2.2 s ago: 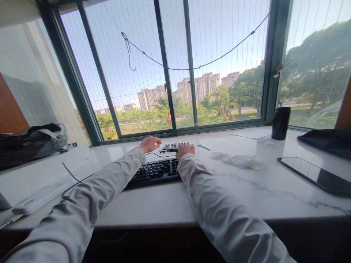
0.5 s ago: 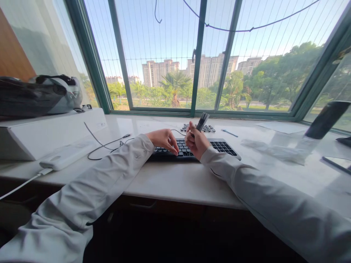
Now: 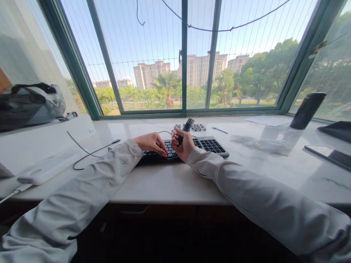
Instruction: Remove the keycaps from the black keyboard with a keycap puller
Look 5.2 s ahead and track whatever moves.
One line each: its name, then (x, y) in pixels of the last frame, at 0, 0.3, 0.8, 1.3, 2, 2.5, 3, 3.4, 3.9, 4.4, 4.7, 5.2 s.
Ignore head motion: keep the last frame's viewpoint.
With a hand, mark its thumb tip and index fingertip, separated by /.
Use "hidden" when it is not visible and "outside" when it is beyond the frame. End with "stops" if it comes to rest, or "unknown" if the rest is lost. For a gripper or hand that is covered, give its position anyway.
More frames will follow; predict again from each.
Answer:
dark keycap puller tool: (186, 129) (184, 130) (181, 131) (174, 131) (178, 131) (173, 137) (170, 143) (171, 142) (173, 140) (187, 126) (195, 131) (192, 131)
small black keycap: hidden hidden hidden hidden hidden hidden hidden (163, 142) (165, 140) (166, 134) (164, 133) (163, 132)
left hand: (165, 156)/(168, 154) (167, 155)/(168, 154) (167, 156)/(168, 154) (166, 157)/(168, 153) (167, 158)/(167, 156) (166, 150)/(166, 147) (165, 145)/(166, 144) (166, 144)/(166, 143) (168, 142)/(169, 139) (169, 138)/(168, 134) (166, 135)/(165, 133) (164, 133)/(164, 132)
right hand: (174, 126)/(176, 136) (172, 129)/(174, 137) (171, 130)/(173, 136) (162, 131)/(170, 142) (164, 132)/(173, 145) (171, 138)/(173, 138) (173, 144)/(169, 139) (173, 142)/(169, 138) (173, 141)/(171, 136) (187, 128)/(187, 126) (198, 134)/(201, 133) (197, 134)/(198, 133)

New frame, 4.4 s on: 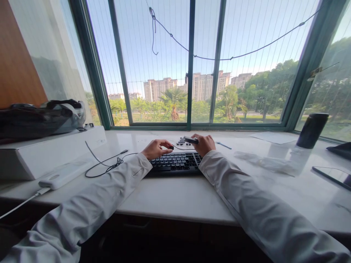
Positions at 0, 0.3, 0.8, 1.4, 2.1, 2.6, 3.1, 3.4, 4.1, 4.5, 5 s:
dark keycap puller tool: (191, 140) (199, 145) (196, 145) (195, 146) (194, 146) (193, 145) (192, 144) (190, 141) (186, 139) (183, 141) (181, 144)
left hand: (174, 151)/(173, 147) (171, 148)/(171, 146) (170, 146)/(169, 145) (176, 144)/(174, 143) (175, 144)/(173, 143) (173, 143)/(172, 142) (163, 161)/(162, 160) (164, 163)/(163, 163) (159, 158)/(156, 164) stops
right hand: (191, 142)/(191, 141) (202, 148)/(205, 148) (201, 149)/(202, 147) stops

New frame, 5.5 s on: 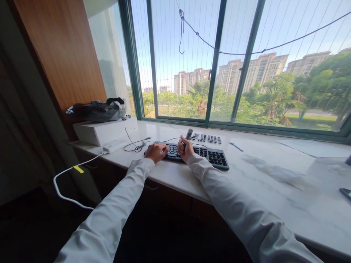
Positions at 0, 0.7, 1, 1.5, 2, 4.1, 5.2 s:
right hand: (181, 135)/(183, 143) (183, 142)/(180, 140) (181, 143)/(181, 141) (180, 138)/(181, 137) (178, 136)/(179, 140) (174, 136)/(175, 139) (181, 132)/(181, 140)

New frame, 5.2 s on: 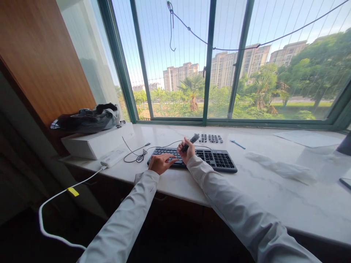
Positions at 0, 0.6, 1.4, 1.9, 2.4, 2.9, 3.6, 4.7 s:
dark keycap puller tool: (190, 142) (189, 143) (191, 142) (191, 142) (190, 142) (188, 142) (184, 145) (178, 153)

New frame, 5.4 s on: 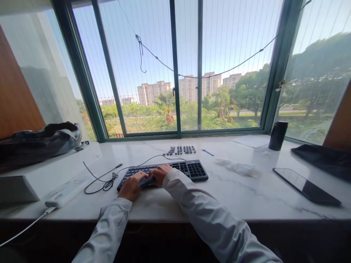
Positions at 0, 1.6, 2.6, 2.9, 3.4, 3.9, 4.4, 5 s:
dark keycap puller tool: (148, 180) (152, 179) (152, 179) (152, 177) (152, 169) (158, 161) (161, 158) (157, 164)
long black spacebar keycap: hidden (146, 184) (146, 183) (146, 182) (145, 171) (146, 168) (146, 169) (156, 147)
left hand: (147, 180)/(149, 178) (142, 181)/(141, 180) (144, 182)/(142, 179) (143, 181)/(142, 179) (141, 172)/(141, 173) (141, 170)/(141, 173) (143, 173)/(144, 168) (153, 149)/(153, 148)
right hand: (148, 185)/(151, 176) (153, 182)/(156, 176) (153, 183)/(155, 178) (154, 180)/(155, 177) (153, 173)/(156, 170) (154, 166)/(157, 167) (154, 168)/(156, 164) (162, 167)/(163, 165)

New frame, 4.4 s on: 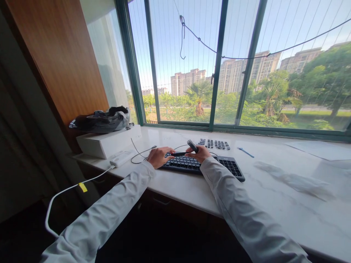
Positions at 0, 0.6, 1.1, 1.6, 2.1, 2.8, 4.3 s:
dark keycap puller tool: (193, 147) (188, 152) (175, 159) stops
long black spacebar keycap: (178, 154) (187, 136) (185, 142) stops
left hand: (176, 157)/(176, 153) (185, 138)/(184, 136) (183, 144)/(183, 142) (184, 145)/(183, 143) (183, 145)/(184, 144) (187, 149)/(186, 148) (158, 154)/(158, 153)
right hand: (185, 155)/(187, 152) (192, 155)/(193, 155) (182, 161)/(183, 159) stops

